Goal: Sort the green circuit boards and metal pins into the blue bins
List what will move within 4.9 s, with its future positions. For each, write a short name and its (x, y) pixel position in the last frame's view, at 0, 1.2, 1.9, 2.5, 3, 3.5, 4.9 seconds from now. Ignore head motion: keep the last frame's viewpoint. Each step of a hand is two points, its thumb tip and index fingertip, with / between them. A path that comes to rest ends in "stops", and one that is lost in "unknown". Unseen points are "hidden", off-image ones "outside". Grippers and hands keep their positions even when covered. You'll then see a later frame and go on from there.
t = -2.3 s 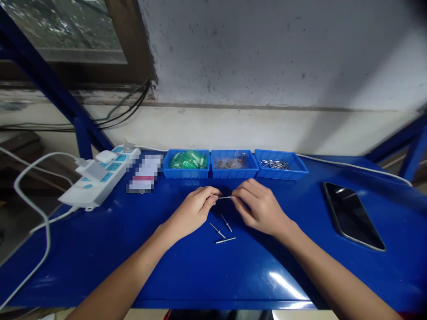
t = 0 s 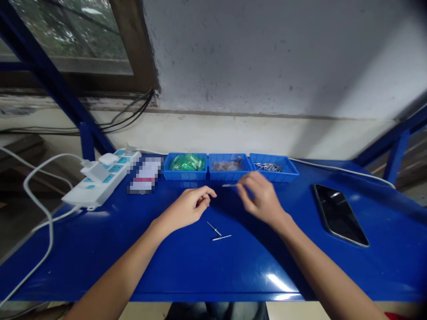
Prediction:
blue plastic bin: (230, 167) (230, 167) (230, 167) (230, 167) (230, 167) (230, 167) (236, 187)
blue plastic bin: (274, 167) (274, 167) (274, 167) (274, 167) (274, 167) (274, 167) (292, 185)
metal pin: (214, 229) (216, 230) (217, 205) (270, 157) hidden hidden hidden
metal pin: (222, 237) (222, 237) (222, 237) (226, 228) (214, 204) (281, 155) hidden
bunch of metal pins: (268, 166) (268, 166) (268, 166) (268, 166) (268, 166) (268, 166) (285, 185)
clear bags of copper pins: (227, 164) (227, 164) (227, 164) (227, 164) (227, 164) (227, 164) (233, 188)
left hand: (209, 200)/(216, 197) (206, 212)/(218, 219) (214, 206)/(214, 207) (224, 227)/(223, 223) (213, 199)/(212, 208) (222, 206)/(223, 203) (225, 185)/(218, 180)
right hand: (242, 184)/(241, 187) (224, 205)/(223, 197) (223, 207)/(221, 208) (272, 169)/(271, 169) (225, 205)/(223, 201) (282, 165)/(283, 169) (306, 190)/(313, 184)

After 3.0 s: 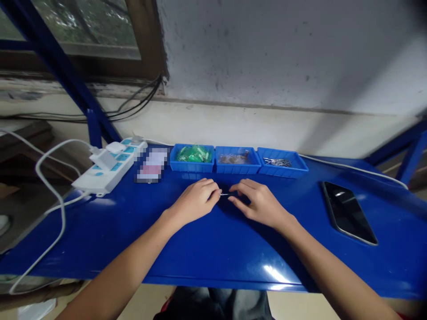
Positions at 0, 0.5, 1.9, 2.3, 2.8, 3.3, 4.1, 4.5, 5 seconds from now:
blue plastic bin: (238, 161) (238, 161) (243, 180) (242, 181) (244, 172) (241, 172) (247, 171) (244, 173) (241, 173)
blue plastic bin: (282, 164) (282, 164) (301, 180) (303, 181) (290, 176) (287, 181) (301, 182) (295, 184) (293, 180)
metal pin: (225, 195) (295, 149) hidden hidden hidden hidden hidden hidden hidden
bunch of metal pins: (277, 162) (277, 162) (292, 181) (291, 184) (279, 180) (275, 181) (288, 185) (279, 184) (265, 190)
clear bags of copper pins: (234, 158) (234, 158) (240, 182) (238, 183) (245, 176) (244, 177) (258, 184) (258, 184) (246, 187)
left hand: (220, 191)/(218, 200) (229, 198)/(230, 195) (233, 178)/(225, 172) (227, 181)/(224, 178) (247, 182)/(238, 163) (245, 187)/(230, 168) (250, 192)/(241, 168) (250, 195)/(228, 168) (240, 199)/(229, 173)
right hand: (232, 197)/(230, 193) (293, 159)/(293, 164) (315, 186)/(322, 181) (325, 186)/(323, 182) (307, 180)/(309, 170) (301, 191)/(309, 186) (311, 195)/(318, 185) (293, 199)/(312, 185) (287, 202)/(308, 189)

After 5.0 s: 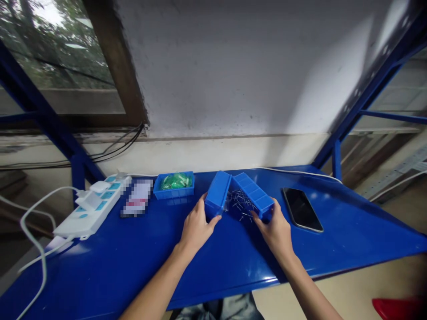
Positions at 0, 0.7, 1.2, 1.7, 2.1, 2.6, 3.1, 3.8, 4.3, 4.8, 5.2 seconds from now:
blue plastic bin: (174, 186) (174, 186) (174, 186) (174, 186) (174, 186) (174, 186) (174, 186) (175, 185) (184, 216) (182, 201) (197, 210)
blue plastic bin: (218, 193) (205, 188) (214, 168) (213, 171) (212, 174) (210, 174) (210, 180) stops
blue plastic bin: (253, 193) (255, 191) (256, 172) (243, 170) (243, 174) (245, 171) (246, 174) stops
clear bags of copper pins: (223, 200) (214, 203) stops
bunch of bagged green circuit boards: (175, 182) (175, 182) (175, 182) (175, 182) (175, 182) (175, 182) (175, 182) (177, 181) (184, 213) (200, 200) (208, 200)
left hand: (218, 215)/(207, 194) (200, 210)/(190, 188) (207, 166)/(200, 161) (215, 183)/(221, 173) (208, 184)/(224, 177) (238, 187)/(235, 167) (240, 187)/(235, 173) (168, 196)/(177, 170) (173, 229)/(180, 184) (160, 209)/(164, 179) (201, 225)/(193, 180)
right hand: (253, 211)/(267, 197) (265, 201)/(274, 189) (265, 169)/(272, 171) (254, 171)/(257, 170) (256, 172)/(257, 171) (271, 183)/(263, 177) (252, 186)/(246, 180) (306, 249)/(301, 241) (186, 214)/(203, 192) (197, 203)/(206, 194) (207, 195)/(206, 192)

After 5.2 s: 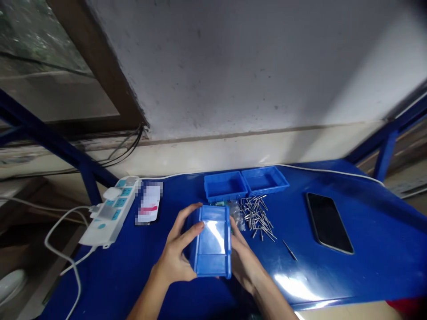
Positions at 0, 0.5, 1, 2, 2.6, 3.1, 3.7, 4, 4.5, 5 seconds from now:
blue plastic bin: (210, 241) (213, 238) (201, 219) (185, 191) (179, 191) (181, 192) (183, 190) stops
bunch of bagged green circuit boards: (222, 225) (235, 225) (272, 209) (251, 218) (257, 218) (252, 220) (252, 220) (252, 220) (251, 217) (237, 229)
left hand: (215, 267)/(204, 223) (219, 254)/(216, 230) unknown
right hand: (221, 230)/(218, 212) (218, 228)/(220, 214) (270, 215)/(277, 199) (252, 229)/(257, 204) (261, 241)/(269, 215) (271, 207)/(275, 191) (229, 196)/(234, 180) (240, 188)/(242, 175) (262, 222)/(262, 202) (241, 231)/(244, 208)

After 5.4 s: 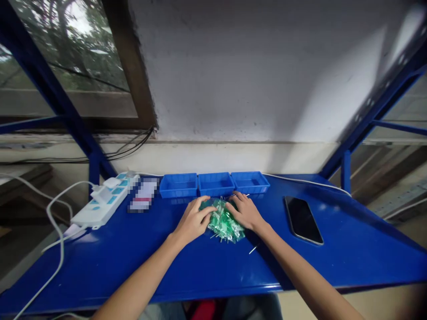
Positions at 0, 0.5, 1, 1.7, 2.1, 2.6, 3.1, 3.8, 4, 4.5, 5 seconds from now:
bunch of bagged green circuit boards: (225, 221) (224, 229) (222, 222) (223, 228) (219, 222) (217, 229) (217, 233) stops
small bagged green circuit board: hidden hidden hidden hidden hidden hidden hidden hidden hidden (188, 220) (186, 229)
left hand: (208, 214)/(217, 210) (200, 212)/(215, 207) (248, 261)/(251, 245) (204, 248)/(215, 245) (210, 198)/(212, 187) (202, 191)/(205, 189) (202, 192)/(205, 189) (201, 195)/(204, 191) (193, 195)/(203, 189) (188, 212)/(188, 208) (182, 218)/(180, 218)
right hand: (227, 205)/(228, 201) (226, 208)/(226, 204) (252, 216)/(250, 203) (219, 265)/(224, 227) (203, 241)/(214, 215) (216, 224)/(220, 211) (225, 192)/(230, 179) (225, 189)/(227, 184) (230, 187)/(232, 181) (224, 192)/(223, 192) (209, 210)/(207, 211)

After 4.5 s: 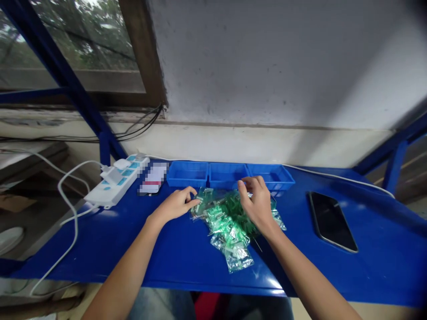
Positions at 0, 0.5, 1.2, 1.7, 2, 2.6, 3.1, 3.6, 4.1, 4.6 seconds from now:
clear bags of copper pins: hidden hidden hidden (204, 208) (204, 208) (204, 208) (204, 208) (207, 204) (211, 200) (226, 189)
small bagged green circuit board: (198, 207) (196, 216) (214, 195) (189, 167) (186, 175) stops
small bagged green circuit board: (208, 196) (208, 196) (208, 196) (208, 196) (218, 195) (221, 187) (199, 175) (190, 173) stops
left hand: (198, 200)/(198, 195) (193, 206)/(190, 205) (214, 205)/(214, 210) (191, 172)/(190, 167) (208, 193)/(211, 189) (215, 200)/(221, 200) (200, 178)/(200, 173) (218, 199)/(218, 197) (200, 197)/(204, 197) (222, 204)/(231, 202)
right hand: (241, 183)/(239, 181) (223, 201)/(220, 202) (221, 200)/(217, 200) (225, 201)/(219, 193) (232, 194)/(226, 190) (226, 191)/(223, 200) (227, 199)/(220, 188) (240, 188)/(238, 191) (226, 198)/(223, 198) (227, 191)/(224, 196)

